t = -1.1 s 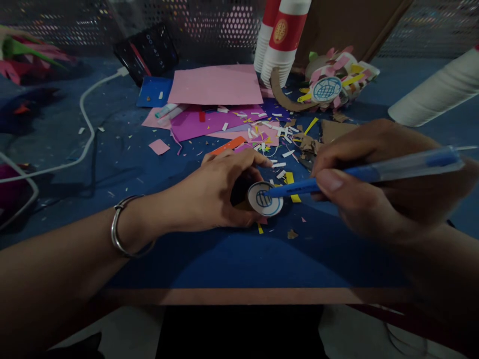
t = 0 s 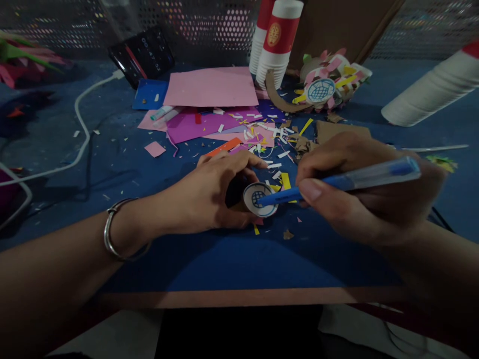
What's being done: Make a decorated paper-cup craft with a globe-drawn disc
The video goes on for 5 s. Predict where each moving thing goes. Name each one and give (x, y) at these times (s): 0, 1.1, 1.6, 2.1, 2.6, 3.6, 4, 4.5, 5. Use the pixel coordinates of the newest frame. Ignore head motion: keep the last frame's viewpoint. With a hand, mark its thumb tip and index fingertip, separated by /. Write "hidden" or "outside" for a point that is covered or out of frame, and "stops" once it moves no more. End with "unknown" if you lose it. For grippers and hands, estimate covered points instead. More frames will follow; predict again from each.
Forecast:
blue pen with clear barrel: (338, 183) (358, 178) (345, 179) (335, 180) (325, 181) (338, 182) (331, 186) (347, 178) (348, 177)
right hand: (302, 177)/(308, 196) (316, 176)/(319, 194) unknown

